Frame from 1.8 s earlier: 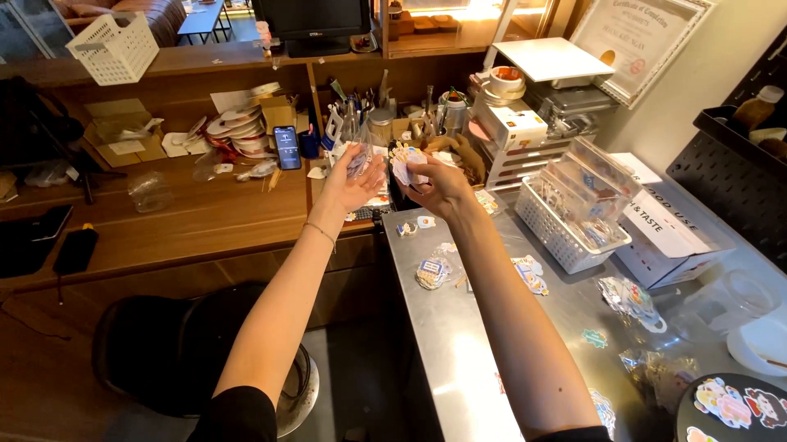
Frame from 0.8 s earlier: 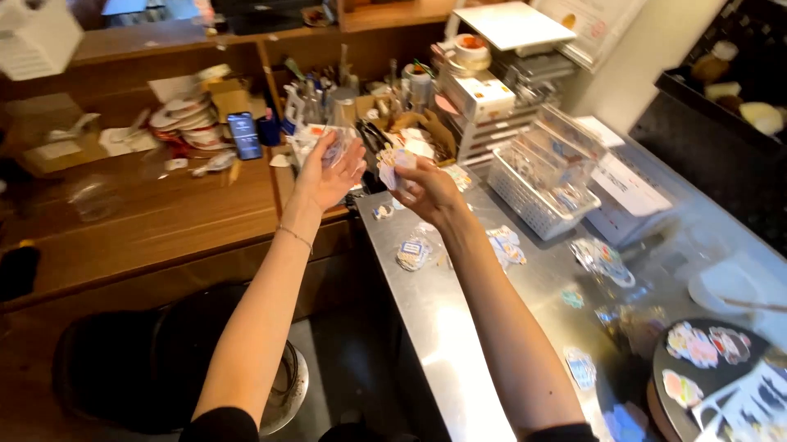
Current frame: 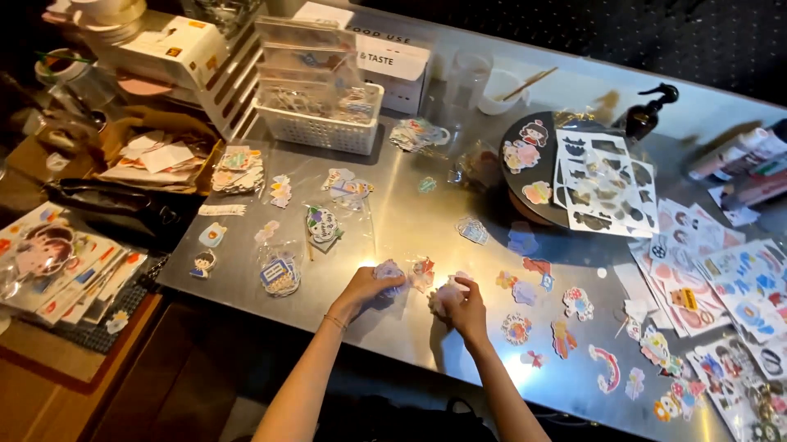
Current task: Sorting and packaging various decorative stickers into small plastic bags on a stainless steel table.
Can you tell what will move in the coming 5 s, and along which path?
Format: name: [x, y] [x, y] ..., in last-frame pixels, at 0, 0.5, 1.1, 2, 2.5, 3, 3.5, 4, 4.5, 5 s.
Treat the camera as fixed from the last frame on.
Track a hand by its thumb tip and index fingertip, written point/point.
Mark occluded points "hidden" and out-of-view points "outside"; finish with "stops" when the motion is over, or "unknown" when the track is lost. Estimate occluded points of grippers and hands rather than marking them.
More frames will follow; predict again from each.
clear plastic bag with purple stickers: [390, 277] [392, 276] [396, 256] [384, 254] [378, 263] [375, 295] [368, 285] [368, 285] [368, 285] [374, 290]
stack of pastel die-cut stickers: [445, 298] [449, 307] [449, 307] [449, 307] [430, 322] [423, 354] [460, 315] [432, 348] [460, 326] [431, 322]
left hand: [404, 282]/[395, 280] [398, 288]/[379, 265] [409, 255]/[398, 255] [391, 236]/[383, 240] [382, 247]/[378, 248] [381, 280]/[386, 275] [387, 288]/[358, 264] [428, 347]/[430, 337] [431, 332]/[418, 312] [400, 305]/[399, 303]
right hand: [444, 300]/[455, 281] [489, 280]/[498, 265] outside [479, 320]/[480, 309] [425, 328]/[434, 310] [431, 355]/[426, 344] [466, 314]/[455, 306] [453, 347]/[446, 333] [463, 314]/[458, 319] [436, 308]/[430, 311]

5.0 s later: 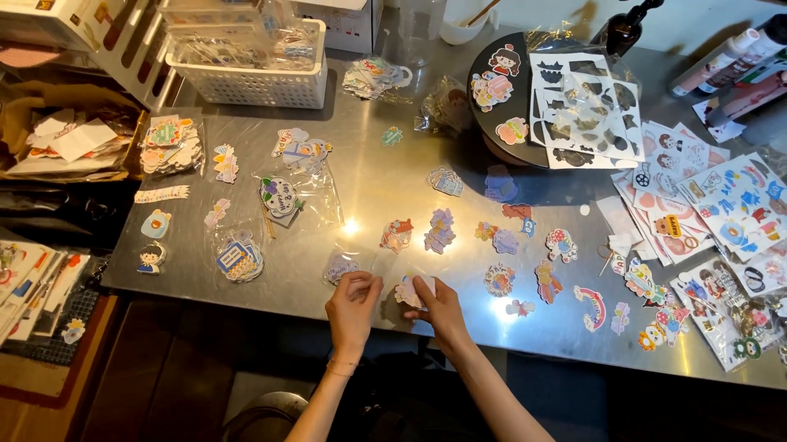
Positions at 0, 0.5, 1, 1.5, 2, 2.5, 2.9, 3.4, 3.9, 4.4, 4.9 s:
clear plastic bag with purple stickers: [344, 268] [444, 266] [523, 315] [595, 390] outside outside outside outside outside outside outside
stack of pastel die-cut stickers: [412, 291] [452, 269] [520, 316] [593, 384] outside outside outside outside outside outside outside
left hand: [376, 280]/[375, 277] [442, 291]/[447, 280] [518, 366]/[535, 337] [571, 354]/[577, 300] outside outside outside outside outside outside outside
right hand: [416, 277]/[410, 279] [447, 271]/[448, 268] [525, 313]/[511, 312] [603, 377]/[589, 359] outside outside outside outside outside outside outside

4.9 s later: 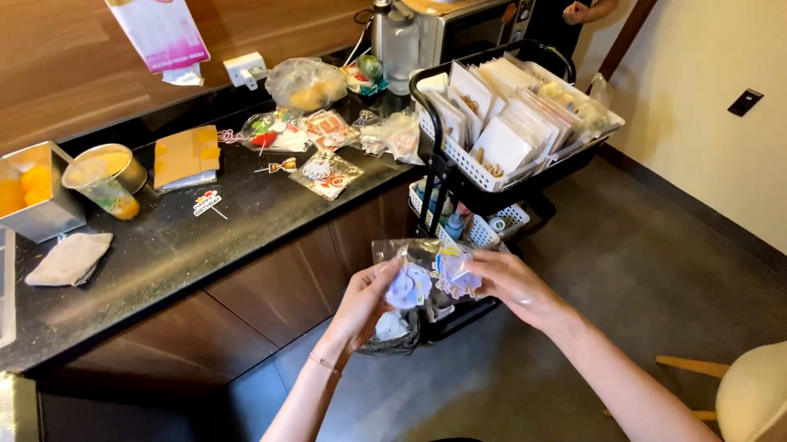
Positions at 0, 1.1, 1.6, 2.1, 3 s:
clear plastic bag with purple stickers: [416, 277] [398, 328] [418, 322] [557, 297] [750, 114]
stack of pastel die-cut stickers: [457, 273] [419, 311] [430, 310] [548, 299] [740, 127]
left hand: [406, 263]/[416, 267] [393, 323]/[403, 320] [422, 310]/[429, 311] [548, 288]/[546, 301] [736, 120]/[747, 120]
right hand: [462, 266]/[454, 266] [430, 303]/[425, 305] [440, 296]/[435, 298] [567, 280]/[565, 280] outside

